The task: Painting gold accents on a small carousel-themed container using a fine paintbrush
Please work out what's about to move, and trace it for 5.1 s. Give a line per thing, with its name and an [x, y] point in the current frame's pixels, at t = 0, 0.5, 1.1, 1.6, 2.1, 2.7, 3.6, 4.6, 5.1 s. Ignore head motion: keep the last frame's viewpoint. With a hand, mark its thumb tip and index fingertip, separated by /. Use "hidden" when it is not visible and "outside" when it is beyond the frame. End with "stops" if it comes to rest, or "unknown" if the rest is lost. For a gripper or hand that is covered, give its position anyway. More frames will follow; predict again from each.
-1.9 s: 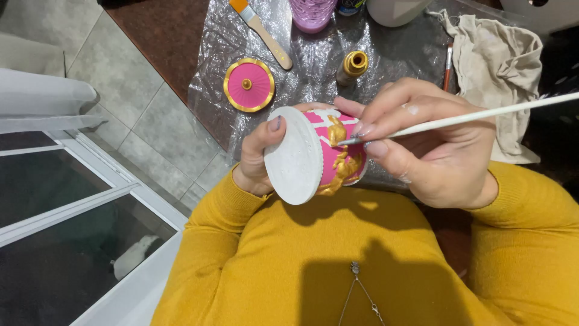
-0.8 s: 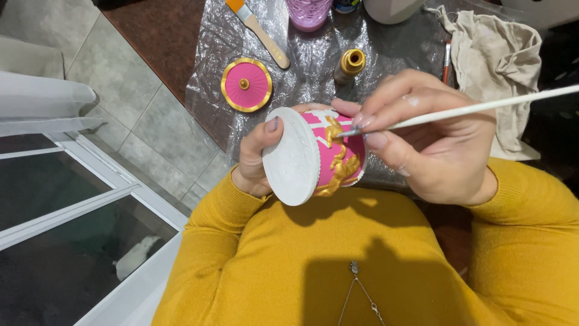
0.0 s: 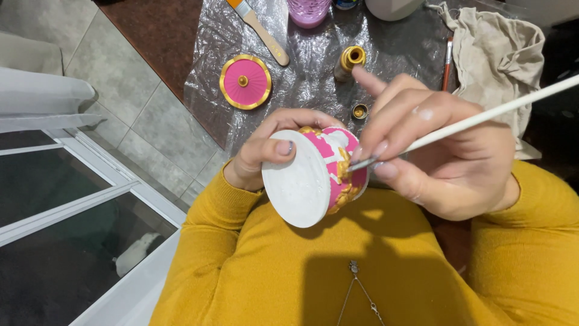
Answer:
pink and gold carousel container: [317, 176] [316, 176] [315, 176] [314, 175] [314, 174] [314, 175] [304, 164] [314, 162] [314, 161]
fine white-handled paintbrush: [466, 124] [460, 129] [457, 138] [458, 139] [456, 142] [458, 144] [503, 108] [404, 107] [425, 104]
left hand: [292, 152]/[345, 131] [294, 150]/[342, 130] [294, 149]/[343, 132] [293, 148]/[344, 132] [292, 149]/[343, 130] [291, 148]/[343, 130] [272, 135]/[320, 123] [289, 133]/[338, 139] [291, 131]/[336, 136]
right hand: [380, 163]/[382, 153] [360, 174]/[367, 162] [361, 171]/[371, 165] [362, 170]/[374, 165] [362, 168]/[370, 165] [365, 173]/[374, 167] [449, 114]/[441, 114] [374, 113]/[374, 109] [386, 108]/[386, 106]

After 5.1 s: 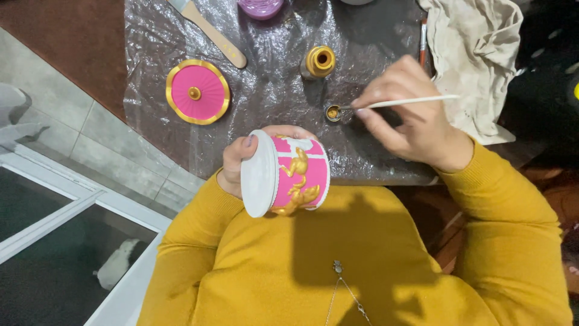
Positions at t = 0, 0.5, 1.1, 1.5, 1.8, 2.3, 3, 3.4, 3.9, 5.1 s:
pink and gold carousel container: [286, 173] [307, 198] [313, 193] [320, 188] [321, 175] [310, 168] [301, 169] stops
fine white-handled paintbrush: [398, 102] [353, 175] [369, 170] [573, 172] [509, 215] [485, 208] [478, 207] [479, 207] [481, 210] [480, 222]
left hand: [255, 145]/[306, 140] [300, 146]/[327, 144] [315, 233]/[282, 161] [316, 237]/[291, 180] [326, 222]/[293, 172] [329, 210]/[301, 175] [294, 208]/[306, 182] [297, 205]/[307, 184] [296, 207]/[308, 184] [299, 203]/[309, 184]
right hand: [357, 108]/[357, 105] [332, 221]/[325, 177] [334, 242]/[339, 164] outside/[542, 169] [426, 212]/[425, 205] [385, 188]/[419, 183] [379, 187]/[410, 183] stops

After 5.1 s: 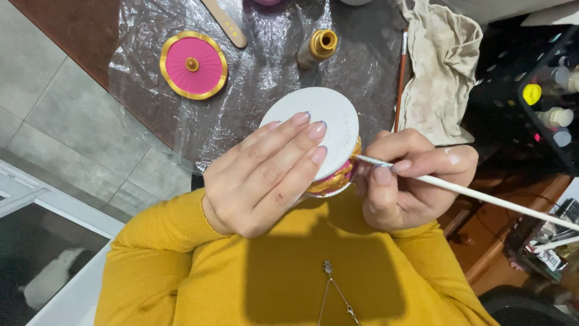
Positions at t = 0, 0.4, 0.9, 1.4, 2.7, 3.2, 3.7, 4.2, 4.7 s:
pink and gold carousel container: [313, 142] [314, 141] [313, 142] [320, 152] [309, 189] [305, 188] [300, 188] stops
fine white-handled paintbrush: [469, 192] [470, 191] [471, 190] [478, 187] [474, 147] [466, 156] [460, 159] stops
left hand: [309, 174]/[319, 156] [310, 177]/[320, 155] [324, 192]/[313, 144] [333, 200]/[307, 125] [319, 235]/[299, 140] [315, 239]/[298, 139] [317, 241]/[293, 137] [316, 241]/[292, 138] [315, 239]/[295, 142]
right hand: [381, 166]/[409, 165] [381, 166]/[411, 167] [379, 163]/[407, 163] [404, 166]/[429, 168] [382, 167]/[390, 161] [379, 173]/[381, 169] [372, 172]/[379, 169] stops

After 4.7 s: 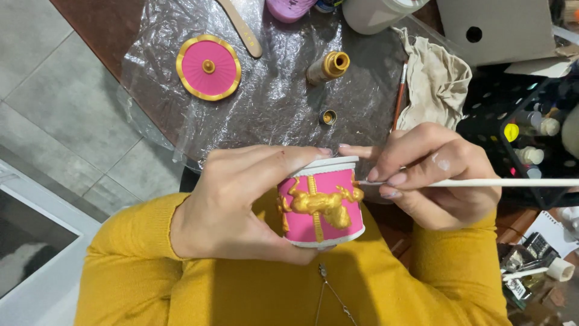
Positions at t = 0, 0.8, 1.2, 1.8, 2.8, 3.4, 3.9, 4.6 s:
fine white-handled paintbrush: [470, 183] [469, 183] [469, 183] [469, 181] [471, 175] [492, 182] [491, 178] [483, 172]
left hand: [331, 249]/[324, 155] [333, 249]/[321, 157] [333, 247]/[322, 157] [332, 246]/[322, 155] [331, 242]/[320, 157] [327, 233]/[322, 156] [335, 237]/[326, 157] [336, 237]/[331, 161]
right hand: [393, 189]/[395, 189] [388, 188]/[394, 188] [385, 190]/[392, 186] [381, 189]/[392, 187] [392, 189]/[393, 188] [425, 194]/[416, 191] [417, 191]/[409, 191] [402, 189]/[398, 187]

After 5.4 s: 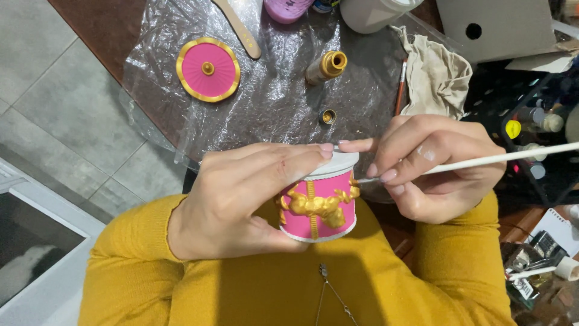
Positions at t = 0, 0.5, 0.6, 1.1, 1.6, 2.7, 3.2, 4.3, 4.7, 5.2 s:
pink and gold carousel container: [318, 196] [318, 195] [318, 195] [317, 195] [317, 196] [317, 194] [319, 181] [258, 172] [259, 171] [263, 183]
fine white-handled paintbrush: [470, 163] [470, 164] [471, 166] [469, 166] [468, 169] [468, 179] [492, 178] [387, 132] [367, 123] [363, 121]
left hand: [328, 226]/[323, 156] [330, 229]/[324, 156] [328, 226]/[323, 157] [329, 231]/[323, 155] [329, 231]/[322, 157] [329, 230]/[322, 154] [326, 228]/[316, 156] [219, 137]/[287, 141] [222, 129]/[264, 143] [237, 134]/[301, 143]
right hand: [390, 179]/[388, 182] [391, 180]/[388, 181] [390, 183]/[387, 181] [389, 184]/[384, 180] [392, 186]/[386, 184] [390, 182]/[384, 185] [435, 183]/[432, 187] [351, 135]/[354, 130] [339, 126]/[338, 125] [333, 125]/[332, 125]

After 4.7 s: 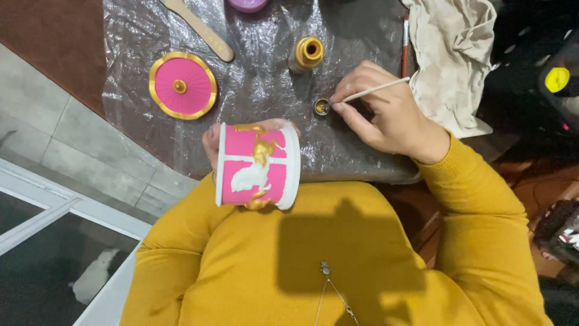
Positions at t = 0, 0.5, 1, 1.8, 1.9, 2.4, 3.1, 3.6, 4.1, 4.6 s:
pink and gold carousel container: [258, 166] [266, 176] [280, 175] [288, 195] [288, 195] [280, 195] stops
fine white-handled paintbrush: [367, 92] [362, 90] [451, 83] [421, 151] [421, 152] [411, 149] [414, 151] [415, 149] [415, 150] [417, 155]
left hand: [210, 131]/[258, 135] [230, 131]/[301, 126] [248, 131]/[310, 141] [263, 152]/[329, 168] [264, 153]/[327, 167] [258, 153]/[317, 163] [260, 153]/[321, 168] [264, 150]/[321, 167] [266, 151]/[321, 167] [262, 152]/[323, 171]
right hand: [335, 102]/[335, 101] [329, 101]/[329, 102] [382, 95]/[401, 88] [352, 184]/[359, 177] [351, 184]/[358, 177] [343, 180]/[348, 175] [344, 184]/[349, 177] [347, 182]/[353, 175] [346, 182]/[352, 176] [347, 187]/[353, 184]

